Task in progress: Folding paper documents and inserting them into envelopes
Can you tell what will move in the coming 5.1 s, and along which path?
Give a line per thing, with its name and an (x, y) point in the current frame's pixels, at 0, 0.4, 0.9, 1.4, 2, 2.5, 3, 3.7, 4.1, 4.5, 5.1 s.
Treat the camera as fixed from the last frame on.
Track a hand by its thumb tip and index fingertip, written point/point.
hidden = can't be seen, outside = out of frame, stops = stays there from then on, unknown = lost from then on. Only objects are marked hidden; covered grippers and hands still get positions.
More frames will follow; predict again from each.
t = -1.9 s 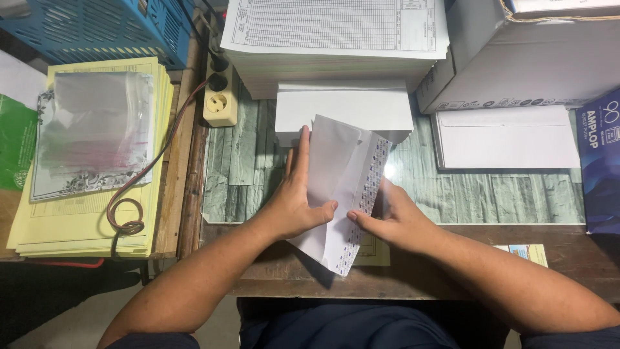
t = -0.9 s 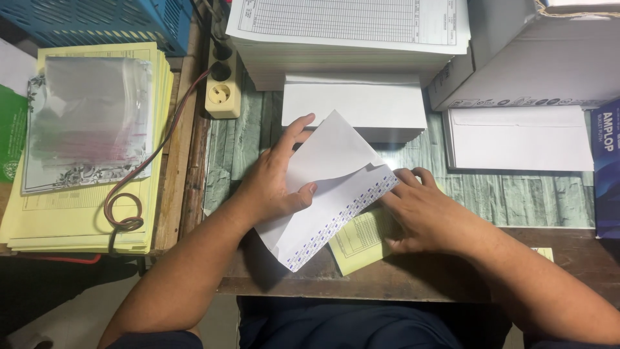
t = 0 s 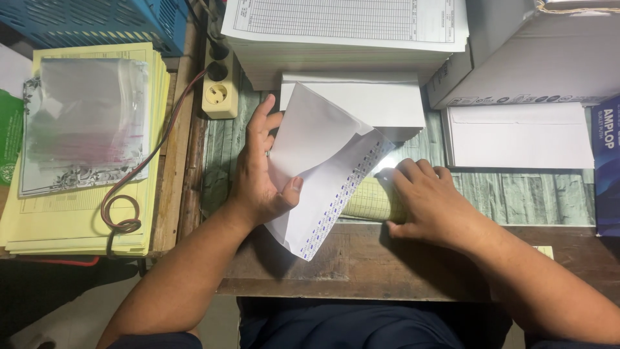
white envelope: (318, 167) (320, 169) (318, 167) (289, 146) (320, 157) (322, 159) (323, 162) (330, 167) (328, 164) (328, 166) (339, 170)
folded yellow form: (392, 200) (397, 201) (404, 206) (434, 141) (383, 173) (383, 175) (383, 178) (388, 185) (381, 184) (374, 181) (383, 181)
left hand: (299, 188)/(266, 102) (302, 185)/(270, 102) (302, 184)/(269, 103) (300, 162)/(225, 96) (334, 180)/(270, 106) (336, 184)/(275, 111) (340, 191)/(284, 120) (343, 197)/(288, 128) (344, 192)/(287, 120) (348, 197)/(286, 118) (330, 184)/(290, 127)
right hand: (394, 230)/(387, 177) (398, 235)/(404, 184) (404, 233)/(402, 176) (435, 154)/(432, 119) (380, 188)/(391, 154) (381, 187)/(392, 160) (378, 188)/(390, 164) (378, 181)/(383, 176) (375, 188)/(379, 181) (374, 186)/(373, 187) (388, 183)/(386, 180)

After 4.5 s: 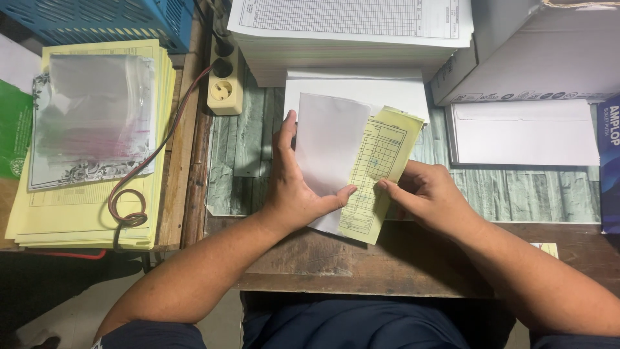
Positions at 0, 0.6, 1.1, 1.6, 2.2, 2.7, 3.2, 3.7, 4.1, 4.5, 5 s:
white envelope: (332, 160) (343, 165) (346, 169) (356, 188) (350, 185) (341, 168) (352, 174) (351, 100) (347, 99) (356, 104) (358, 107)
left hand: (352, 191)/(290, 112) (334, 179)/(295, 121) (328, 162)/(320, 122) (349, 193)/(336, 144) (347, 184)/(328, 129) (336, 166)/(322, 144) (308, 157)/(308, 168) (299, 122)/(301, 127) (301, 133)/(275, 128) (300, 133)/(297, 130) (294, 132)/(296, 127)
right hand: (378, 181)/(377, 182) (391, 177)/(390, 174) (392, 172)/(383, 164) (381, 185)/(365, 183) (368, 198)/(367, 192) (396, 175)/(396, 169) (398, 182)/(387, 153) (443, 129)/(462, 92) (417, 134)/(418, 128) (419, 134)/(422, 123) (436, 130)/(423, 127)

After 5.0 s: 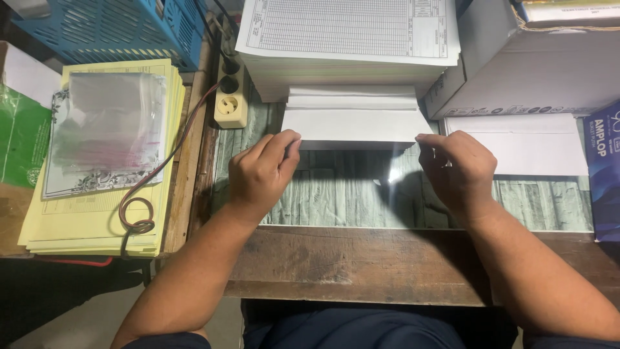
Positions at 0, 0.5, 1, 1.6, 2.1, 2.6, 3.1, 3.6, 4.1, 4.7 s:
white envelope: (356, 120) (353, 104) (352, 111) stops
white printed form: (347, 23) (347, 23) (347, 23) (347, 23) (329, 12) (329, 34) (329, 180) (376, 230) (348, 219) (350, 214)
left hand: (296, 143)/(298, 138) (299, 134)/(299, 120) (298, 133)/(287, 115) (312, 157)/(306, 147) (318, 168)/(318, 155) (323, 168)/(318, 148) (321, 191)/(328, 189) (273, 165)/(260, 116) (327, 207)/(323, 169) (349, 240)/(356, 198)
right hand: (430, 141)/(418, 139) (422, 122)/(413, 120) (411, 131)/(415, 118) (438, 72)/(422, 55) (446, 56)/(433, 65) (417, 79)/(431, 76) (409, 242)/(408, 245) (470, 168)/(480, 150) (416, 188)/(422, 149) (456, 194)/(447, 177)

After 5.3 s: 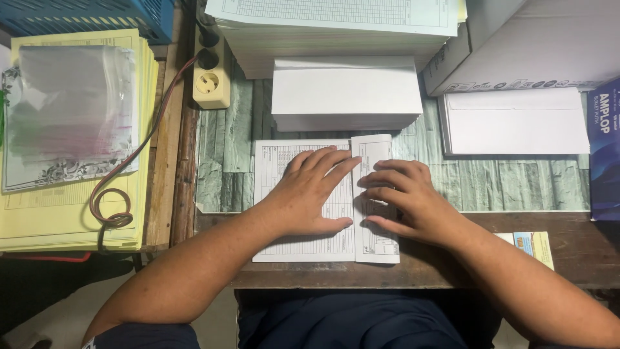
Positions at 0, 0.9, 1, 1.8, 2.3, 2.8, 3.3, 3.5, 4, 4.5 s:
right hand: (365, 220)/(365, 198) (369, 222)/(367, 179) (368, 222)/(368, 179) (368, 224)/(366, 179) (368, 224)/(366, 177) (367, 224)/(365, 171) (402, 214)/(382, 174) (419, 275)/(385, 236) (402, 229)/(384, 189) (407, 236)/(383, 200)

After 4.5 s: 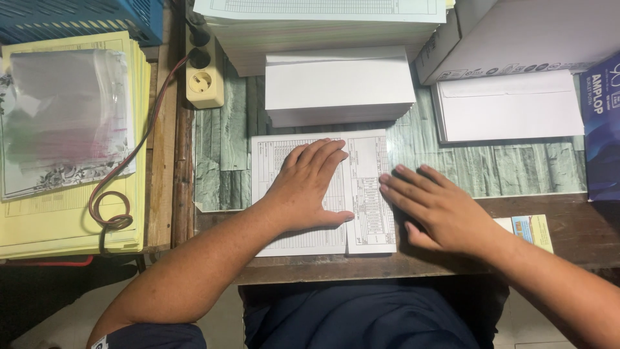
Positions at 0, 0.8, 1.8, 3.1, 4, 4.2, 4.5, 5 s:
white printed form: (330, 194) (330, 194) (373, 176) (340, 190) stops
left hand: (351, 218)/(344, 157) (350, 217)/(346, 152) (245, 209)/(241, 135) (334, 222)/(334, 186) (340, 213)/(336, 156) (339, 215)/(337, 156) (339, 219)/(336, 158) (339, 217)/(338, 152)
right hand: (406, 225)/(381, 191) (377, 190)/(381, 138) (428, 218)/(419, 191) (374, 200)/(374, 174) (367, 202)/(367, 150) (370, 207)/(368, 157) (373, 211)/(371, 158) (375, 208)/(376, 161)

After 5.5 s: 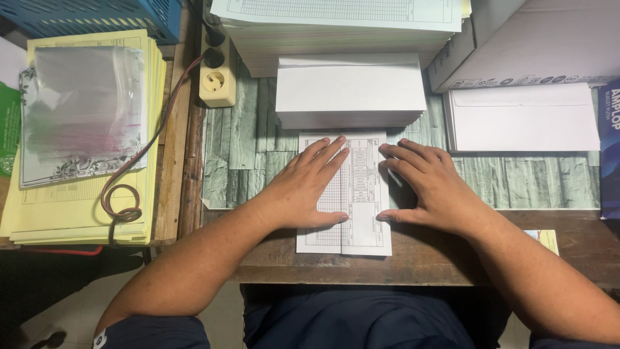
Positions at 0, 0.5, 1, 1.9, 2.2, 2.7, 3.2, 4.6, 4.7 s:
white printed form: (343, 194) (343, 194) (343, 194) (343, 195) (342, 194) (345, 196) (344, 194) (380, 198) (359, 197)
right hand: (377, 219)/(383, 165) (376, 228)/(382, 161) (377, 230)/(381, 160) (383, 248)/(379, 170) (413, 313)/(381, 240) (389, 235)/(378, 187) (369, 197)/(378, 144) (390, 204)/(395, 204) (392, 202)/(388, 204)

